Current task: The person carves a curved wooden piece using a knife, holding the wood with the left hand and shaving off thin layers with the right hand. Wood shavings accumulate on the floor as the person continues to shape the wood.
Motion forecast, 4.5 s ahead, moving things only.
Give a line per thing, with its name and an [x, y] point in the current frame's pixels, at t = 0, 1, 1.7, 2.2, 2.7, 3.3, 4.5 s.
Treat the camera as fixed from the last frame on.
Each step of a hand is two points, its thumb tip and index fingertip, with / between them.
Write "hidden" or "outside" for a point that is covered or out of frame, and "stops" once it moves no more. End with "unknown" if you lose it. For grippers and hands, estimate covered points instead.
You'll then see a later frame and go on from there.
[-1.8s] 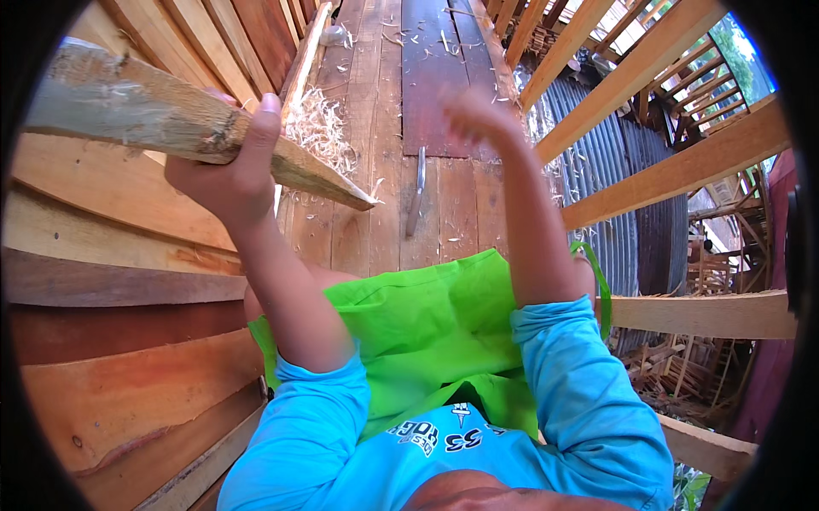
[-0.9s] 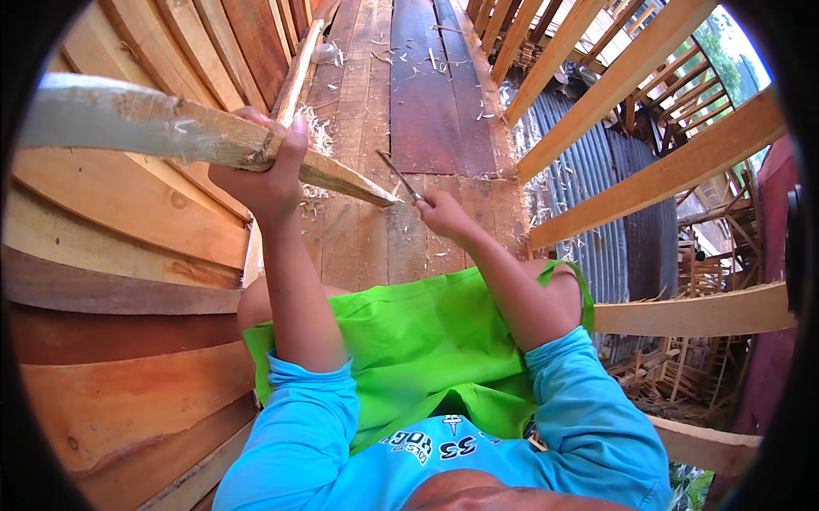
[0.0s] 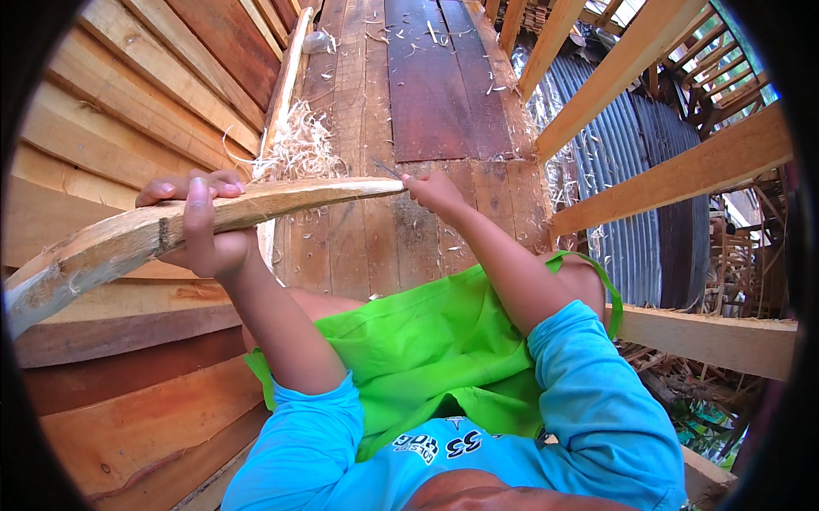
curved wooden piece: [166, 229] [131, 293] [131, 245] [123, 247] [122, 241] [137, 229] [180, 202]
carving knife: [394, 174] [450, 155] [411, 104] [244, 117] [305, 132] [384, 156] [368, 160]
left hand: [198, 188]/[170, 180] [160, 243]/[127, 237] [178, 191]/[148, 199] [169, 198]/[142, 201] [168, 196]/[144, 200] [193, 177]/[164, 189] [241, 154]/[219, 166]
right hand: [407, 178]/[417, 199] [456, 160]/[457, 173] [431, 112]/[452, 119] [275, 114]/[280, 102] [276, 101]/[276, 97] [399, 177]/[408, 177] [385, 183]/[385, 195]

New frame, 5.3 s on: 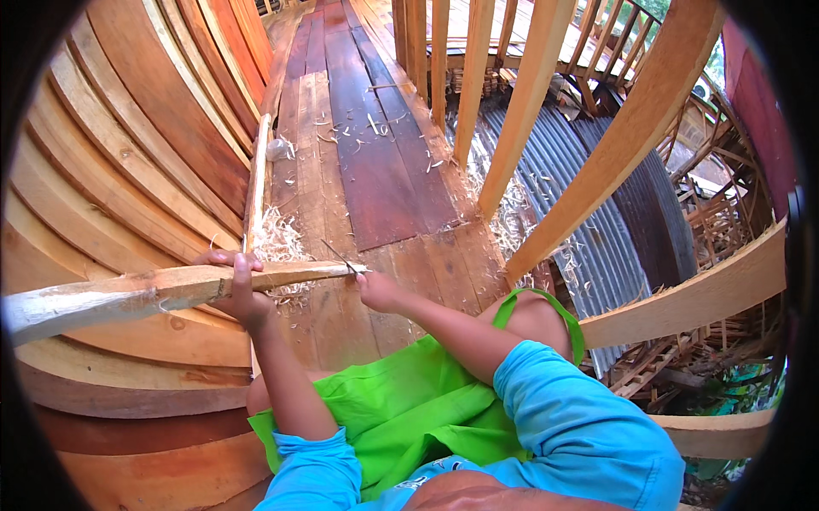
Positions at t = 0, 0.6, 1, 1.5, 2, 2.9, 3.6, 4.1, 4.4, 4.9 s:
curved wooden piece: [186, 286] [171, 303] [173, 301] [178, 303] [185, 298] [190, 304] [194, 301] [196, 302] [192, 299] [189, 307]
carving knife: [344, 261] [303, 275] [312, 274] [314, 270] [318, 255] [322, 264] [320, 255] [322, 266] [343, 257] [301, 261]
left hand: [239, 256]/[219, 258] [222, 267]/[207, 274] [228, 264]/[218, 271] [232, 264]/[222, 274] [235, 261]/[219, 269] [226, 268]/[214, 277] [233, 270]/[215, 273] [241, 269]/[215, 269] [233, 269]/[213, 267] [228, 274]/[209, 277]
right hand: [356, 277]/[364, 288] [314, 278]/[326, 290] [320, 279]/[328, 289] [324, 275]/[333, 286] [335, 273]/[343, 284] [333, 277]/[342, 285] [336, 275]/[344, 284] [330, 276]/[339, 283] [349, 275]/[357, 286] [320, 278]/[329, 288]

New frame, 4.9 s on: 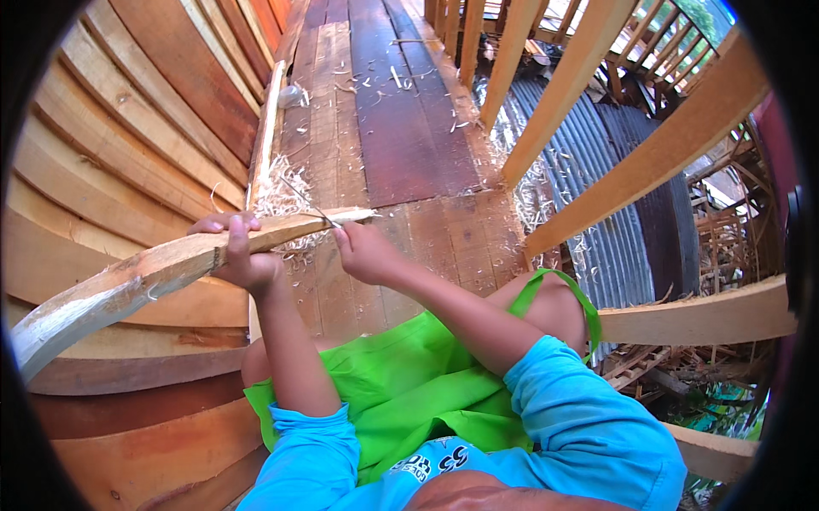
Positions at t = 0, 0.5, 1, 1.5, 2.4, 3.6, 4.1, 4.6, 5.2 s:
carving knife: [317, 210] [341, 198] [374, 219] [325, 220] [317, 222] [358, 208] [328, 217] [362, 216] [342, 216]
left hand: [235, 221]/[212, 224] [243, 217]/[223, 213] [247, 220]/[226, 214] [232, 224]/[215, 220] [212, 221]/[205, 229] [224, 217]/[209, 222] [226, 216]/[209, 223] [239, 215]/[220, 218] [226, 210]/[215, 223]
right hand: [337, 230]/[346, 241] [355, 223]/[361, 236] [374, 242]/[378, 244] [345, 232]/[351, 241] [340, 230]/[351, 240] [359, 223]/[367, 234] [345, 231]/[354, 240] [362, 232]/[370, 238] [353, 228]/[361, 235]

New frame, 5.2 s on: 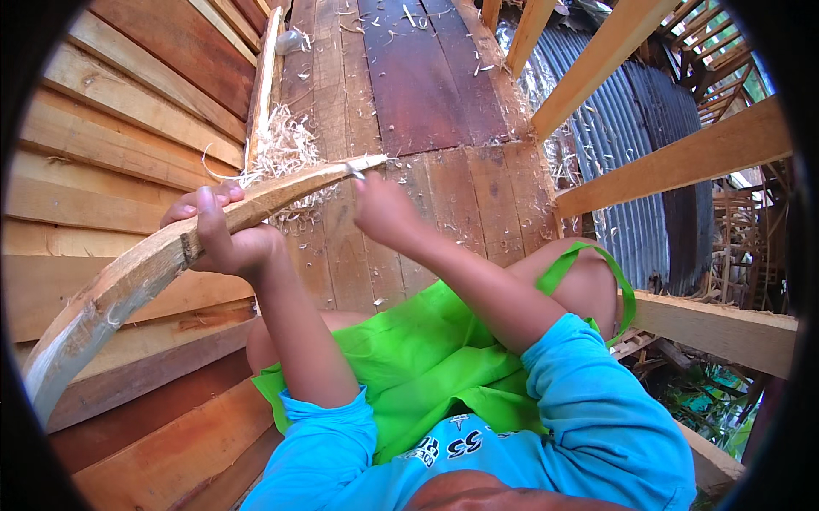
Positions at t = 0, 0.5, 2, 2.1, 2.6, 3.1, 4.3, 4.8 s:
curved wooden piece: [164, 254] [163, 244] [161, 240] [162, 242] [163, 251] [159, 244] [161, 250] [149, 276]
carving knife: [352, 170] [374, 164] [384, 161] [379, 161] [365, 169] [377, 167] [392, 161] [424, 143]
left hand: [203, 188]/[193, 205] [201, 187]/[188, 200] [206, 190]/[187, 193] [209, 192]/[190, 194] [206, 191]/[188, 199] [202, 192]/[185, 202] [211, 191]/[190, 199] [184, 216]/[168, 223]
right hand: [365, 183]/[374, 191] [371, 184]/[379, 191] [395, 179]/[404, 185] [397, 181]/[407, 187] [371, 178]/[381, 186] [373, 182]/[384, 190] [392, 180]/[403, 183] [426, 163]/[422, 165]

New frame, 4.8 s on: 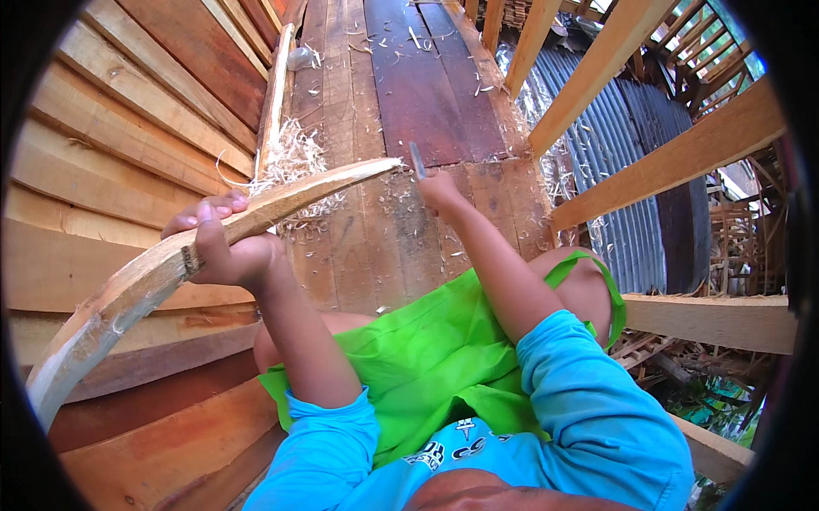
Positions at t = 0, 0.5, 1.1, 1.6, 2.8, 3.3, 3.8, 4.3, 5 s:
curved wooden piece: [166, 266] [163, 273] [164, 270] [165, 267] [146, 278] [155, 267] [150, 268] [164, 254] [158, 266]
carving knife: [418, 162] [420, 150] [425, 142] [405, 145] [394, 158] [409, 169] [426, 172] [413, 158] [410, 160]
left hand: [205, 212]/[187, 219] [198, 218]/[183, 224] [199, 217]/[186, 223] [202, 214]/[188, 220] [181, 227]/[173, 232] [194, 215]/[184, 223] [192, 218]/[179, 223] [201, 209]/[194, 219] [198, 214]/[186, 223]
right hand: [421, 181]/[417, 183] [424, 177]/[412, 173] [428, 174]/[419, 169] [412, 165]/[411, 179] [408, 169]/[432, 192] [420, 173]/[429, 198] [430, 175]/[448, 192] [419, 170]/[433, 190] [421, 170]/[435, 199]

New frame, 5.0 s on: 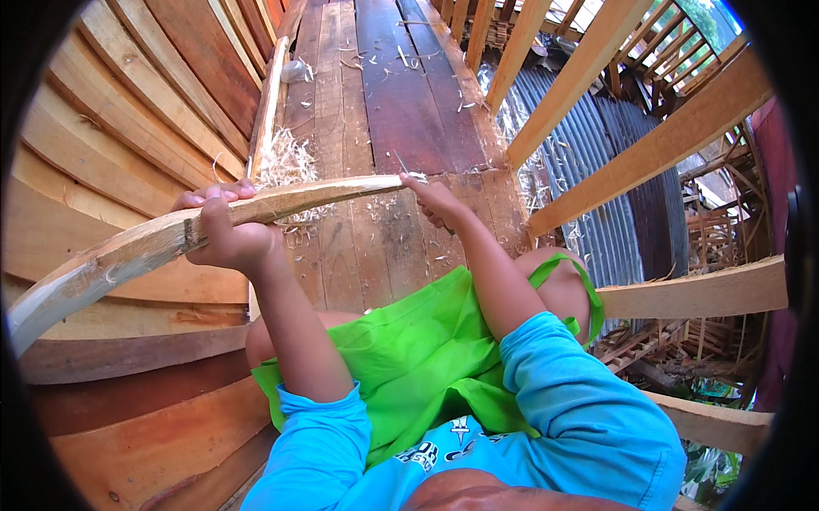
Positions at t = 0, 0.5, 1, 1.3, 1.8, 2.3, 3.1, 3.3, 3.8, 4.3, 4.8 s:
curved wooden piece: [166, 236] [170, 238] [181, 249] [143, 280] [129, 268] [114, 271] [112, 289] [112, 285] [104, 292] [100, 311] [99, 310]
carving knife: [403, 167] [417, 186] [441, 170] [445, 163] [344, 130] [253, 121] [438, 244] [443, 252] [435, 256] [361, 258] [405, 239]
left hand: [214, 190]/[200, 197] [221, 189]/[204, 196] [235, 193]/[213, 199] [179, 231]/[161, 226] [180, 226]/[155, 218] [171, 229]/[148, 219] [152, 238]/[133, 242] [152, 242]/[134, 245] [145, 250]/[127, 250] [130, 273]/[115, 270] [126, 284]/[111, 271]
right hand: [413, 177]/[425, 205] [415, 173]/[432, 194] [446, 162]/[454, 182] [448, 154]/[451, 179] [358, 138]/[387, 132] [290, 122]/[289, 117] [428, 211]/[438, 195] [430, 218]/[440, 204] [430, 207]/[429, 208] [359, 224]/[359, 220] [403, 200]/[407, 204]

